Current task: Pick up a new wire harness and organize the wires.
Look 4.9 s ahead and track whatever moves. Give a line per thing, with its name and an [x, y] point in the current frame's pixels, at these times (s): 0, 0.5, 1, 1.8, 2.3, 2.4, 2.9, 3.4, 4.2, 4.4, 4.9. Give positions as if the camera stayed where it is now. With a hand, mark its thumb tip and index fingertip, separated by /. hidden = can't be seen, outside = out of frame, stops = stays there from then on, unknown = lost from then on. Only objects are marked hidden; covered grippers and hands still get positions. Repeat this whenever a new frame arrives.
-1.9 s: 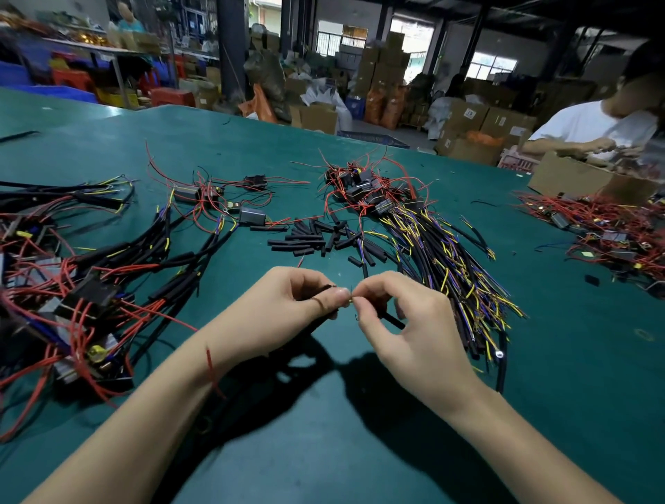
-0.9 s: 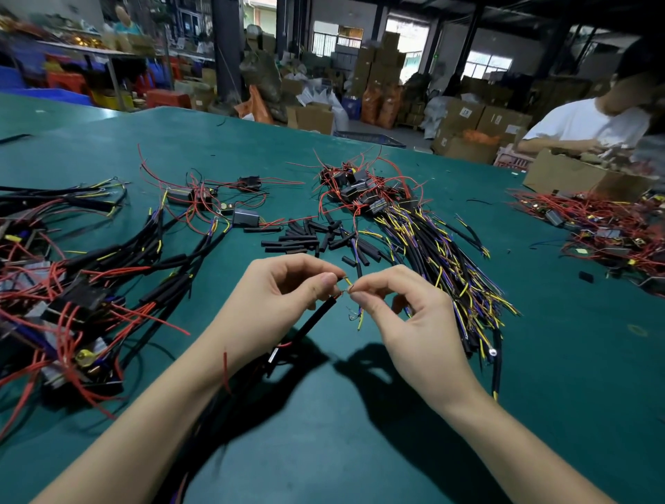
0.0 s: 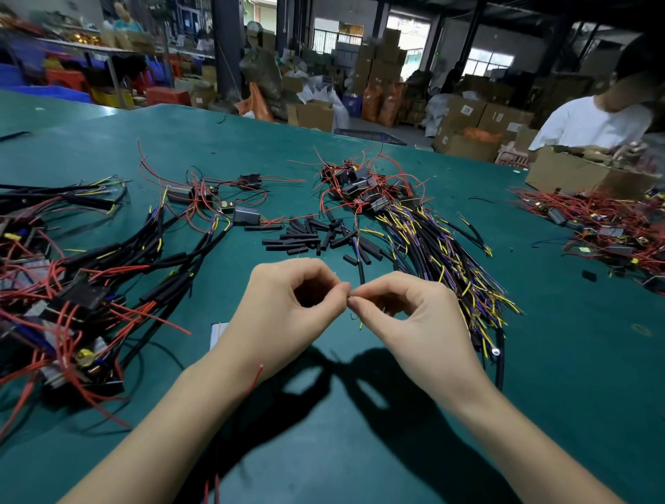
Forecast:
black and red wire harness with relays: [312, 298] [316, 295] [315, 297] [326, 310] [326, 309] [327, 312] [327, 317] [326, 323] [326, 327] [330, 312] [338, 318]
left hand: [346, 286]/[345, 301] [354, 287]/[353, 297] [347, 289]/[351, 302] [344, 294]/[341, 318] [350, 311]/[346, 308] [347, 310]/[343, 310] [343, 321]/[348, 319] [346, 322]/[344, 323] [340, 298]/[339, 317] [338, 312]/[346, 301] [340, 314]/[340, 316]
right hand: [347, 299]/[347, 304] [349, 297]/[351, 310] [362, 292]/[368, 307] [354, 304]/[360, 310] [355, 311]/[352, 318] [354, 312]/[352, 319] [352, 316]/[352, 328] [350, 320]/[350, 332] [355, 305]/[360, 318] [353, 308]/[353, 314] [348, 317]/[352, 324]

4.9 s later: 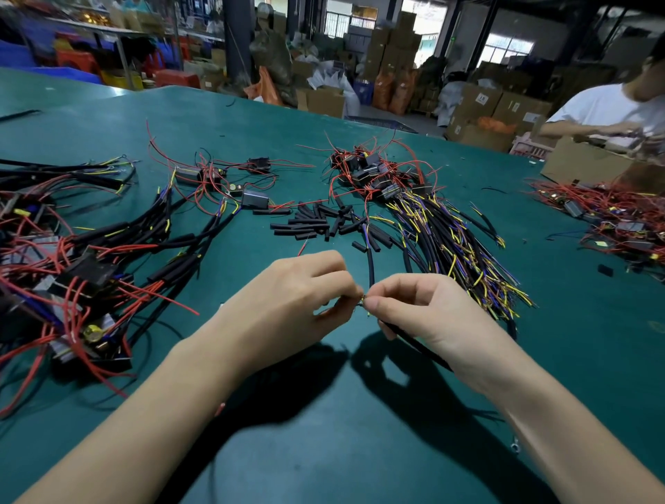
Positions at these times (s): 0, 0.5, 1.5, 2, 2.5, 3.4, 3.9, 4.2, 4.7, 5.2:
black and red wire harness with relays: [348, 303] [332, 308] [327, 285] [327, 304] [315, 321] [347, 292] [345, 287] [340, 296] [345, 300] [334, 303]
left hand: [350, 300]/[350, 302] [346, 295]/[346, 305] [357, 283]/[360, 286] [350, 300]/[348, 311] [328, 306]/[327, 304] [354, 289]/[366, 279] [367, 298]/[364, 291] [375, 310]/[370, 301] [378, 304]/[370, 290] [337, 268]/[348, 291]
right hand: [358, 303]/[362, 310] [372, 296]/[369, 303] [366, 285]/[368, 292] [366, 297]/[367, 307] [366, 299]/[364, 305] [380, 294]/[377, 271] [374, 295]/[374, 274] [366, 301]/[369, 293] [370, 294]/[374, 283] [374, 303]/[380, 306]

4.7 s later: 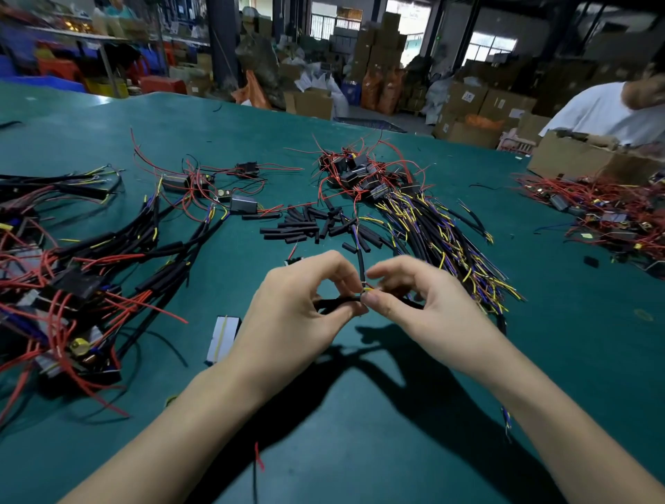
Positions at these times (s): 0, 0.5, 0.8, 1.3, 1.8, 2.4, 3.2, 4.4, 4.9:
black and red wire harness with relays: [335, 302] [324, 306] [331, 315] [332, 316] [335, 320] [336, 303] [327, 309] [313, 265] [185, 237]
left hand: [367, 305]/[359, 291] [326, 271]/[338, 293] [336, 311]/[343, 315] [332, 310]/[336, 307] [351, 304]/[351, 306] [352, 307]/[356, 303] [365, 312]/[364, 299] [287, 281]/[299, 240] [117, 245]/[194, 197]
right hand: [360, 296]/[363, 285] [364, 304]/[370, 307] [382, 308]/[365, 301] [366, 309]/[372, 318] [369, 310]/[374, 318] [371, 307]/[365, 305] [362, 317]/[361, 299] [416, 254]/[414, 247] [277, 197]/[271, 196]

